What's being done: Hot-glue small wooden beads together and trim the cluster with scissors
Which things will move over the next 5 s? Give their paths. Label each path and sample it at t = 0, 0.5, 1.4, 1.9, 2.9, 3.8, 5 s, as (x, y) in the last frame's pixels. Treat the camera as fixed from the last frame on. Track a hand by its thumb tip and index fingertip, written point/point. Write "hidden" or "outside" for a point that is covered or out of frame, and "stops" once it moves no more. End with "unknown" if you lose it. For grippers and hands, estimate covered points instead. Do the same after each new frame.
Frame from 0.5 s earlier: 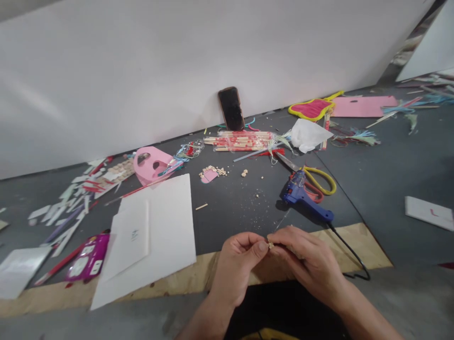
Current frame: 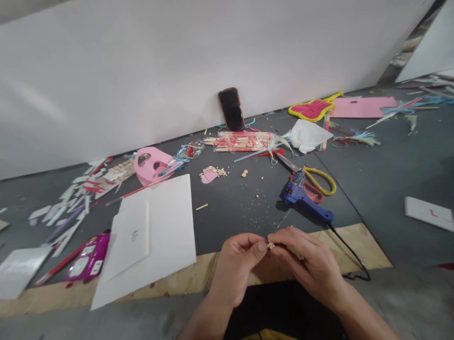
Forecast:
small wooden bead cluster: (270, 246) (272, 239) (265, 227) (274, 226) stops
blue hot glue gun: (301, 196) (301, 196) (301, 196) (301, 196) (302, 193) (313, 194) hidden
left hand: (269, 242)/(269, 248) (260, 235)/(266, 240) (242, 217)/(248, 209) (258, 180)/(261, 178) (247, 224)/(246, 222) (247, 228)/(248, 229) (275, 233)/(285, 235)
right hand: (276, 245)/(267, 244) (277, 238)/(270, 235) (274, 230)/(268, 221) (303, 229)/(297, 228) (311, 204)/(313, 187) (313, 205)/(306, 196) unknown

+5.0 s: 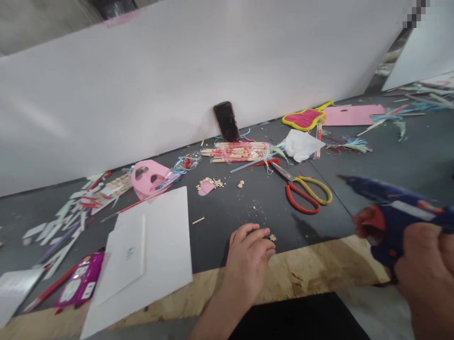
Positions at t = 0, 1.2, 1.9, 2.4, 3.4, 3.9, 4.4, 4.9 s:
small wooden bead cluster: (272, 238) (272, 238) (272, 238) (272, 238) (268, 243) (255, 260) (256, 261) (260, 261)
single small wooden bead: hidden (249, 234) (248, 233) (242, 235) (245, 246) (257, 255) hidden hidden
blue hot glue gun: hidden (306, 251) (304, 252) (305, 208) (300, 211) stops
left hand: (272, 247)/(282, 249) (250, 230)/(250, 230) (249, 229)/(251, 230) (242, 232)/(244, 232) (246, 242)/(248, 242) (259, 251)/(260, 250) stops

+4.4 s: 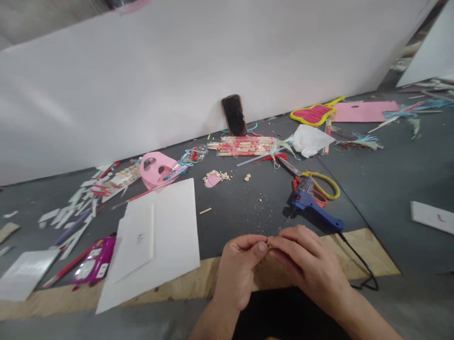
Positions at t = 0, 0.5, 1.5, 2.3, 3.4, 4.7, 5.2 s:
small wooden bead cluster: (268, 245) (271, 245) (273, 248) (275, 247) (268, 249) (230, 250) (229, 252)
left hand: (270, 242)/(268, 239) (269, 240)/(270, 240) (271, 243)/(272, 251) (271, 247)/(275, 249) (267, 246)/(268, 252) (236, 247)/(242, 252) (235, 249)/(242, 252)
right hand: (276, 249)/(268, 241) (280, 247)/(271, 241) (280, 249)/(271, 244) (280, 250)/(274, 249) (283, 247)/(269, 240) (330, 189)/(327, 190) (300, 193)/(289, 198)

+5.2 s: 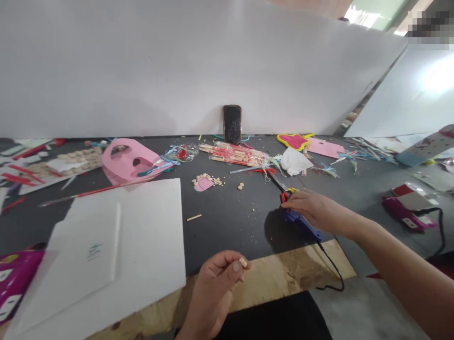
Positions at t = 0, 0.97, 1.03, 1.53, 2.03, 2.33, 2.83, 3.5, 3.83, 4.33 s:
small wooden bead cluster: (243, 263) (244, 263) (244, 263) (243, 262) (245, 264) (247, 253) (265, 222) (260, 226) stops
left hand: (243, 260)/(245, 263) (244, 260)/(244, 263) (245, 260)/(245, 263) (243, 262)/(245, 265) (246, 262)/(245, 265) (248, 252)/(248, 256) (267, 220)/(263, 226) (261, 225)/(259, 230) (262, 226)/(259, 232) (260, 226)/(258, 233)

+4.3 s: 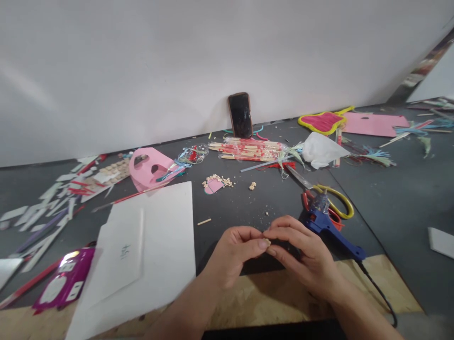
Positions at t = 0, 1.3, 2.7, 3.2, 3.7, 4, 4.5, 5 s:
left hand: (269, 241)/(267, 248) (273, 245)/(271, 237) (271, 239)/(271, 246) (268, 237)/(270, 238) (266, 234)/(270, 247) (268, 239)/(268, 245) stops

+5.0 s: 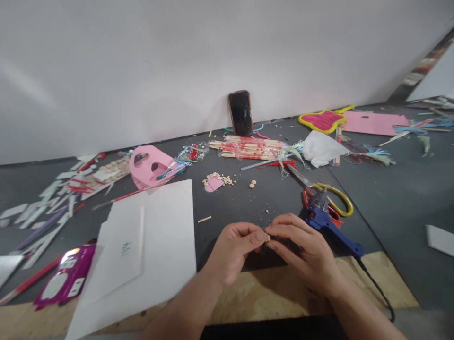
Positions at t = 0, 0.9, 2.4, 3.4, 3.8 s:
right hand: (271, 238)/(264, 232) (276, 235)/(264, 232) (279, 242)/(265, 240) (281, 239)/(266, 232) (272, 236)/(264, 230)

